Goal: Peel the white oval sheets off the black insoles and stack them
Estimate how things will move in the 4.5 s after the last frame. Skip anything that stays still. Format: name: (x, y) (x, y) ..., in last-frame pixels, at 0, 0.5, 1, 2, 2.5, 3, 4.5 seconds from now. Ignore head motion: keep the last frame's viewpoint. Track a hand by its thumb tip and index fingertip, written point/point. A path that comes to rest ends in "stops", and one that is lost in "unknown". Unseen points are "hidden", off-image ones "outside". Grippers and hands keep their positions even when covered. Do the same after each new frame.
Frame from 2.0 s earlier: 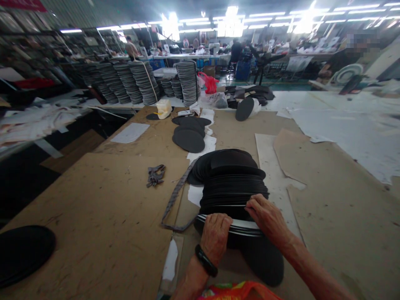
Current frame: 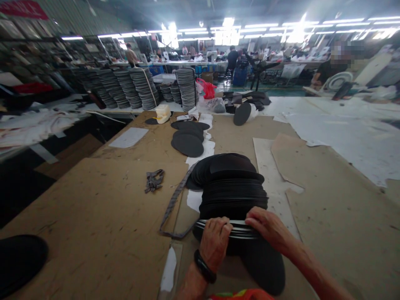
left hand: (228, 232)/(233, 230) (228, 233)/(233, 231) (224, 232)/(231, 228) (226, 229)/(231, 221) (224, 229)/(231, 221) (224, 231)/(231, 221) (224, 237)/(231, 233)
right hand: (247, 218)/(248, 223) (252, 214)/(242, 210) (247, 214)/(245, 215) (249, 214)/(243, 208) (255, 217)/(244, 210) (246, 214)/(244, 213) (246, 226)/(245, 232)

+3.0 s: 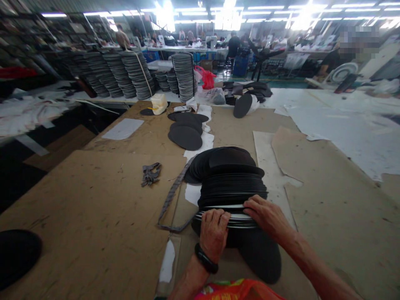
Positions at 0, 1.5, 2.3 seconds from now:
stack of white-and-black oval sheets: (233, 222) (235, 230) (233, 229)
left hand: (224, 225)/(231, 216) (224, 232)/(231, 228) (224, 232)/(231, 228)
right hand: (247, 209)/(244, 208) (247, 221)/(245, 227) (245, 220)/(242, 227)

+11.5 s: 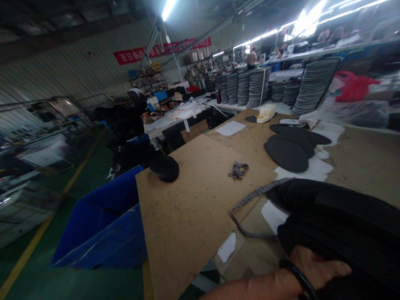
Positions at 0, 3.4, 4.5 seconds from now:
stack of white-and-black oval sheets: (164, 166) (175, 172) (177, 167)

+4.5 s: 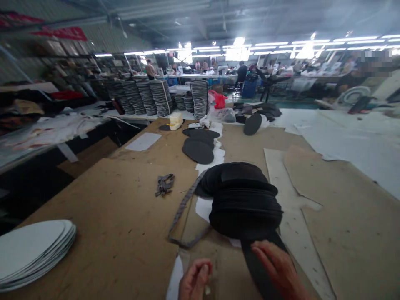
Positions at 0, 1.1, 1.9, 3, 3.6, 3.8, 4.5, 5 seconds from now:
white-backed black oval insole: hidden (249, 219) (253, 224) (255, 234) (257, 243) (260, 256) (255, 265) (255, 263)
white-backed black oval insole: hidden hidden hidden (252, 217) (256, 229) (255, 230) (259, 228) (258, 223)
left hand: (214, 258)/(216, 261) (225, 219)/(226, 209) (230, 227)/(234, 227) (237, 234)/(248, 228) (238, 239)/(247, 228) (244, 236)/(245, 224) (236, 221)/(239, 222) (237, 218)/(240, 220)
right hand: (256, 251)/(250, 248) (275, 220)/(274, 215) (279, 226)/(276, 225) (276, 222)/(274, 219) (278, 231)/(274, 235) (276, 238)/(277, 248) (297, 228)/(286, 235) (266, 260)/(263, 255)

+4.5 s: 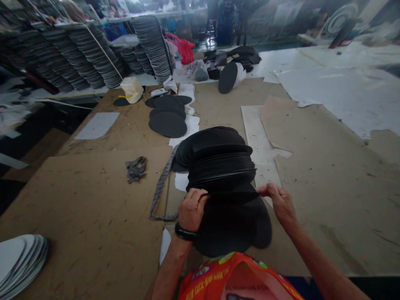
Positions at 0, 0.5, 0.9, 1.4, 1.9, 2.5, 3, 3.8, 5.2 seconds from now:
white-backed black oval insole: (225, 232) (225, 230) (235, 208) (237, 205) (234, 204) (233, 238) (228, 234) (224, 229) (212, 231)
white-backed black oval insole: hidden hidden hidden hidden hidden hidden hidden (218, 185) (215, 209)
left hand: (207, 196)/(211, 196) (208, 193)/(212, 193) (208, 193)/(210, 193) (208, 194)/(209, 195) (211, 216)/(208, 202) (208, 231)/(214, 234) (204, 229)/(212, 231) (205, 225)/(212, 226) (201, 226)/(208, 215)
right hand: (265, 187)/(257, 194) (240, 217)/(238, 213) (257, 205)/(252, 204) (257, 203)/(255, 198) (260, 209)/(254, 207) (259, 211)/(264, 202) (260, 206)/(263, 209) (241, 182)/(240, 177) (241, 216)/(244, 220)

